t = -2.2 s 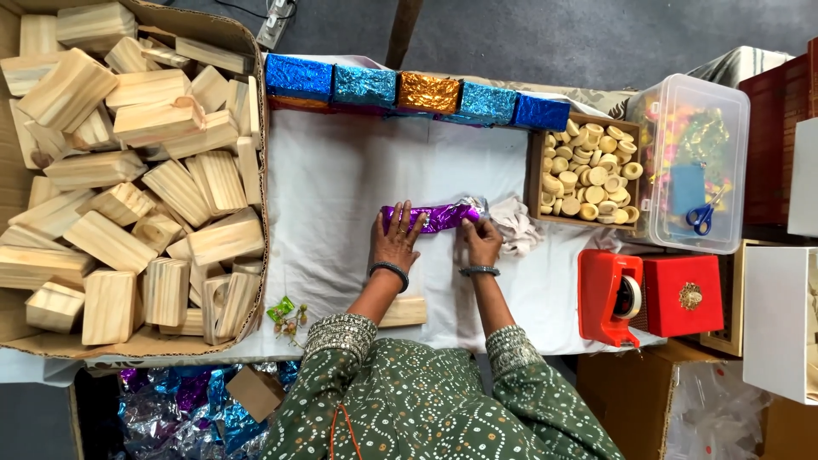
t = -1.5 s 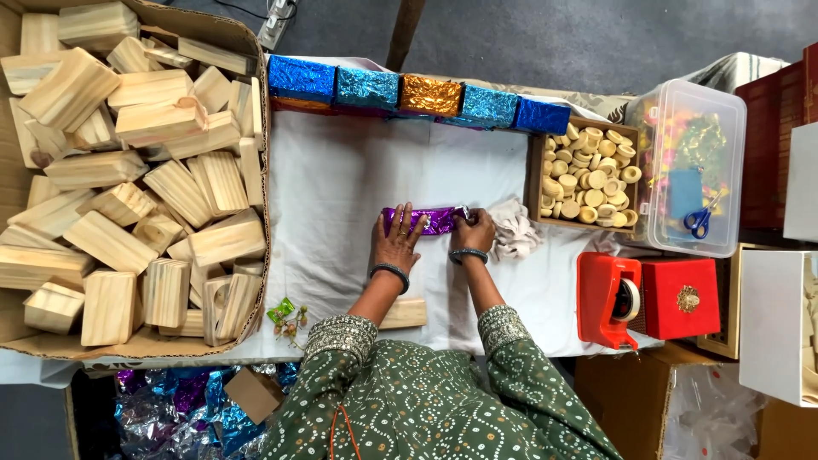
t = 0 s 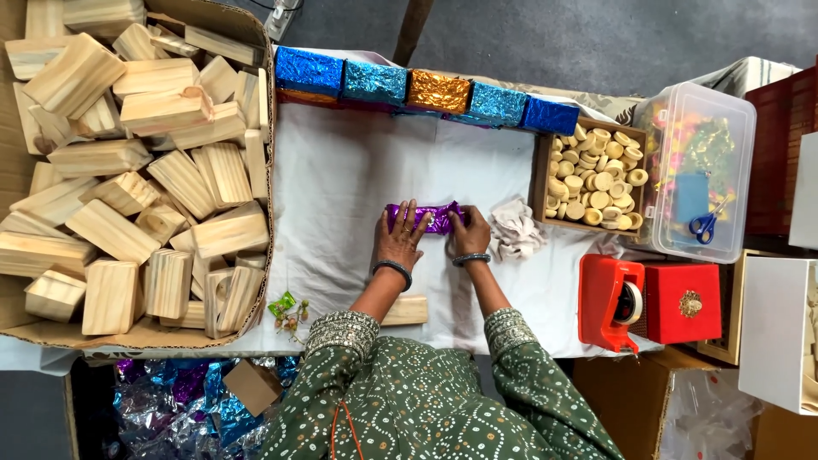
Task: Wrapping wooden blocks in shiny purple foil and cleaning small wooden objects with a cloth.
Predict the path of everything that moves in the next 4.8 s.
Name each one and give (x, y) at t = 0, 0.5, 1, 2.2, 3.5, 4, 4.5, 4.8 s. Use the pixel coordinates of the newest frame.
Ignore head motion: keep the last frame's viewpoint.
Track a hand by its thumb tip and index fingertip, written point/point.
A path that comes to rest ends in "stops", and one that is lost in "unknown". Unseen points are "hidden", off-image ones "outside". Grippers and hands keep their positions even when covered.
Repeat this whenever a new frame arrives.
right hand: (451, 213)/(463, 206) (450, 218)/(458, 200) (464, 224)/(464, 218) (462, 223)/(455, 217) (433, 220)/(435, 210) (454, 231)/(458, 223) (428, 228)/(433, 220) (427, 227)/(429, 223)

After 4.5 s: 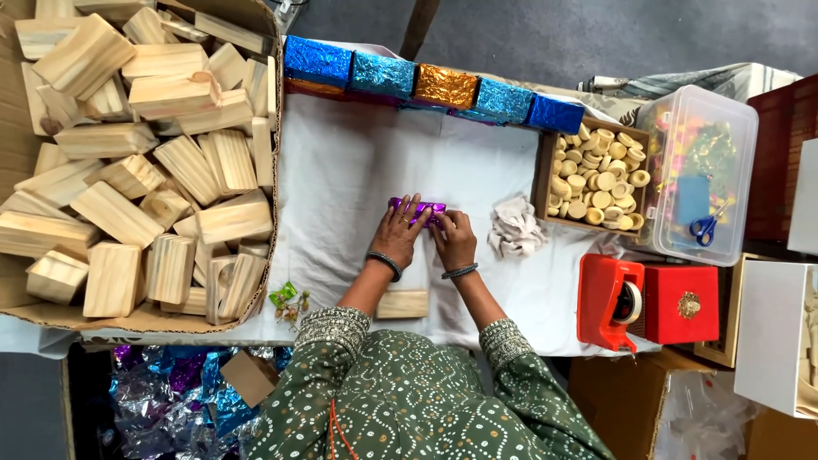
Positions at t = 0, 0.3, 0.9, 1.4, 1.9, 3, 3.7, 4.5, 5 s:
left hand: (408, 234)/(430, 206) (408, 232)/(430, 205) (406, 233)/(429, 205) (409, 235)/(429, 209) (401, 234)/(433, 212) (419, 240)/(426, 207) (427, 246)/(425, 207) (418, 237)/(431, 212) (419, 242)/(429, 208)
right hand: (432, 222)/(437, 213) (431, 221)/(433, 217) (432, 218)/(434, 215) (428, 240)/(428, 221) (444, 212)/(442, 201) (433, 216)/(436, 206) (432, 216)/(433, 206) (463, 218)/(464, 205) (523, 306)/(521, 299)

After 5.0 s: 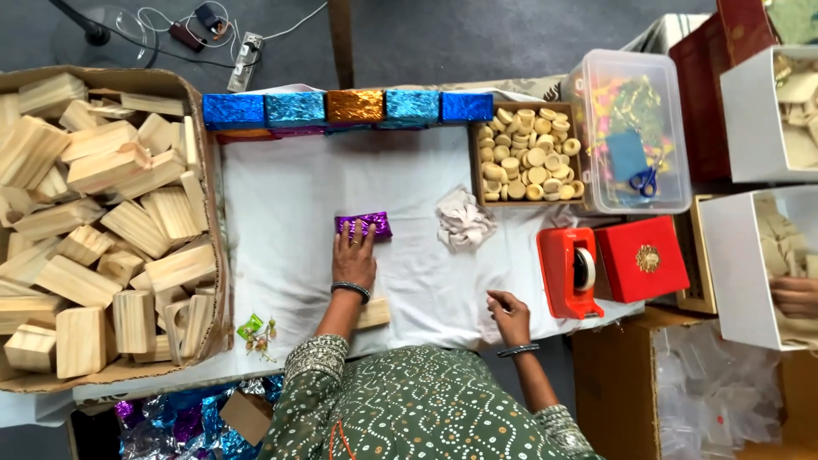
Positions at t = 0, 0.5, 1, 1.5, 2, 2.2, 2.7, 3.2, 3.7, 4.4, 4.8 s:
purple foil-wrapped block: (363, 227) (363, 227) (365, 224) (365, 224) (361, 227) (358, 230) (356, 236) (353, 238) (353, 239) (366, 239) (369, 245)
strip of clear tape: hidden hidden hidden (596, 294) (587, 322) (538, 300) (392, 233) (363, 229) (370, 228) hidden hidden
left hand: (373, 256)/(372, 223) (368, 250)/(371, 225) (372, 256)/(373, 221) (369, 256)/(373, 221) (364, 255)/(371, 223) (363, 261)/(369, 227) (361, 264)/(364, 230) (364, 266)/(362, 237) (365, 268)/(363, 237) (337, 230)/(334, 233) (335, 242)/(342, 245)
right hand: (489, 297)/(488, 290) (532, 296)/(531, 291) (594, 298)/(597, 296) (600, 301)/(600, 302) (588, 321)/(585, 322) (597, 332)/(605, 331) (394, 242)/(397, 243) (362, 231)/(368, 229) (365, 233)/(384, 213) (381, 239)/(385, 227) (405, 255)/(398, 246)

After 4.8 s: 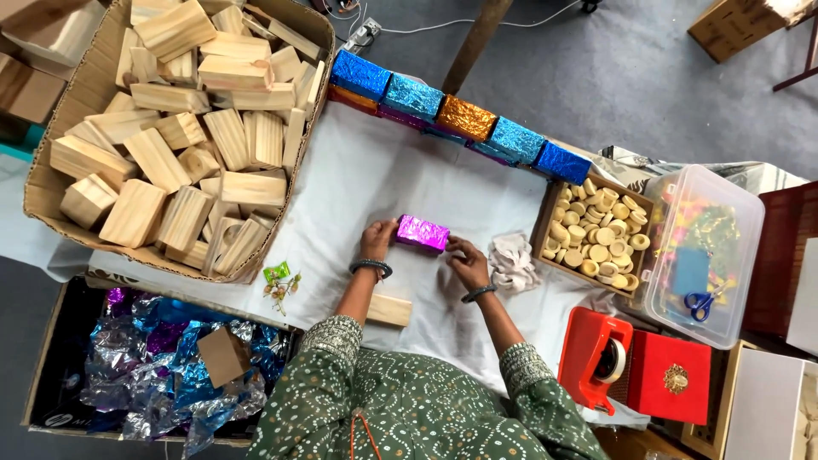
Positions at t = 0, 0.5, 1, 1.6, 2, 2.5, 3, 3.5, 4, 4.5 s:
purple foil-wrapped block: (422, 235) (424, 234) (421, 236) (418, 236) (416, 203) (464, 207) (534, 200) (533, 200) (529, 186) (529, 186)
left hand: (393, 219)/(396, 225) (401, 235)/(394, 223) (393, 240)/(383, 230) (345, 276)/(346, 269) (355, 277)/(356, 272) (356, 269)/(359, 268) (364, 263)/(367, 271) (360, 260)/(363, 269) stops
right hand: (450, 258)/(448, 247) (440, 250)/(450, 225) (432, 257)/(445, 221) (432, 251)/(438, 225) (427, 222)/(436, 197) (469, 225)/(483, 200) (547, 217)/(557, 198) (515, 203)/(524, 214) (554, 201)/(586, 187) (564, 193)/(573, 161)

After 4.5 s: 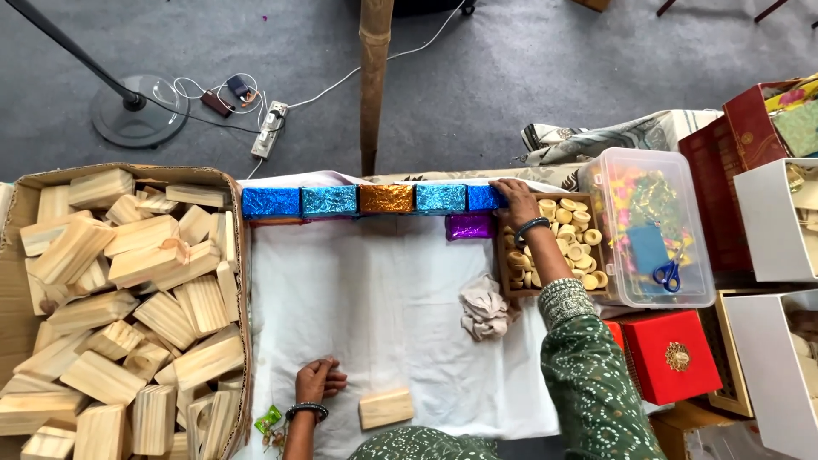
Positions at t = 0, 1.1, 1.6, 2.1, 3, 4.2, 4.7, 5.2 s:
crumpled white cloth: (484, 308) (405, 329) (319, 347) (328, 348) (390, 377) (413, 388) (417, 393) (418, 394)
small yellow-green snack piece: hidden hidden hidden hidden hidden outside outside (372, 452)
left hand: (329, 355)/(338, 362) (326, 328)/(346, 315) (329, 326)/(348, 305) (341, 326)/(363, 302) (298, 366)/(297, 360) outside unknown
right hand: (495, 212)/(490, 181) (423, 324)/(417, 310) (332, 340)/(330, 327) (342, 333)/(343, 325) (400, 339)/(403, 328) (418, 364)/(419, 365) (422, 368)/(429, 370) (423, 366)/(428, 367)

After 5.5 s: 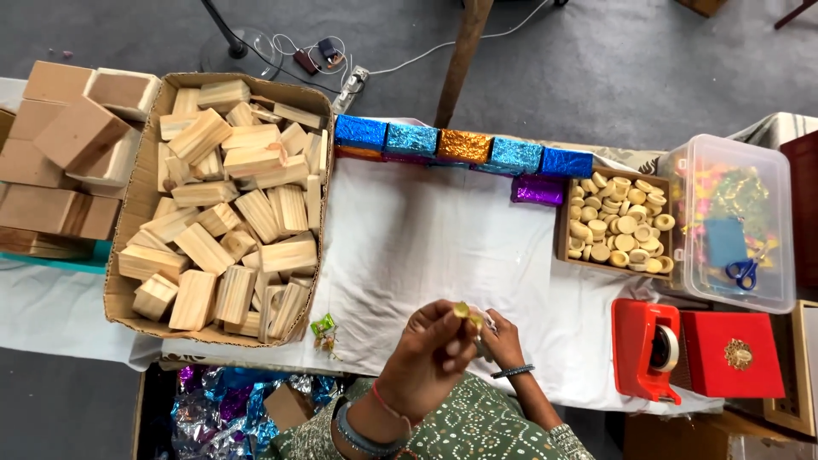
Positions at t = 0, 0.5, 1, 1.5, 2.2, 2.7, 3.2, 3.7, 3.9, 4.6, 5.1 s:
crumpled white cloth: (486, 326) (480, 321) (474, 327) (486, 271) (478, 247) (482, 243) (489, 247) (491, 260) (491, 266) (489, 270) (506, 296)
plain wooden block: (254, 161) (254, 161) (254, 161) (254, 161) (254, 161) (254, 161) (254, 161) (254, 161) (263, 158) (412, 237) (468, 264)
small yellow-green snack piece: (465, 313) (485, 358) hidden hidden hidden hidden hidden hidden hidden hidden hidden
left hand: (451, 318)/(459, 322) (480, 360)/(463, 351) (304, 184)/(297, 162) (361, 388)/(362, 381) (277, 413)/(283, 413) (277, 431)/(268, 435) (238, 250)/(218, 238) (282, 177)/(272, 145) (297, 170)/(284, 139) (394, 221)/(390, 213) (452, 254)/(436, 238)
right hand: (476, 320)/(481, 321) (476, 321)/(480, 323) (479, 313)/(481, 317) (482, 269)/(491, 262) (471, 267)/(476, 239) (479, 263)/(480, 236) (482, 268)/(480, 239) (483, 285)/(482, 254) (485, 293)/(481, 261) (493, 292)/(483, 267) (506, 311)/(505, 292)

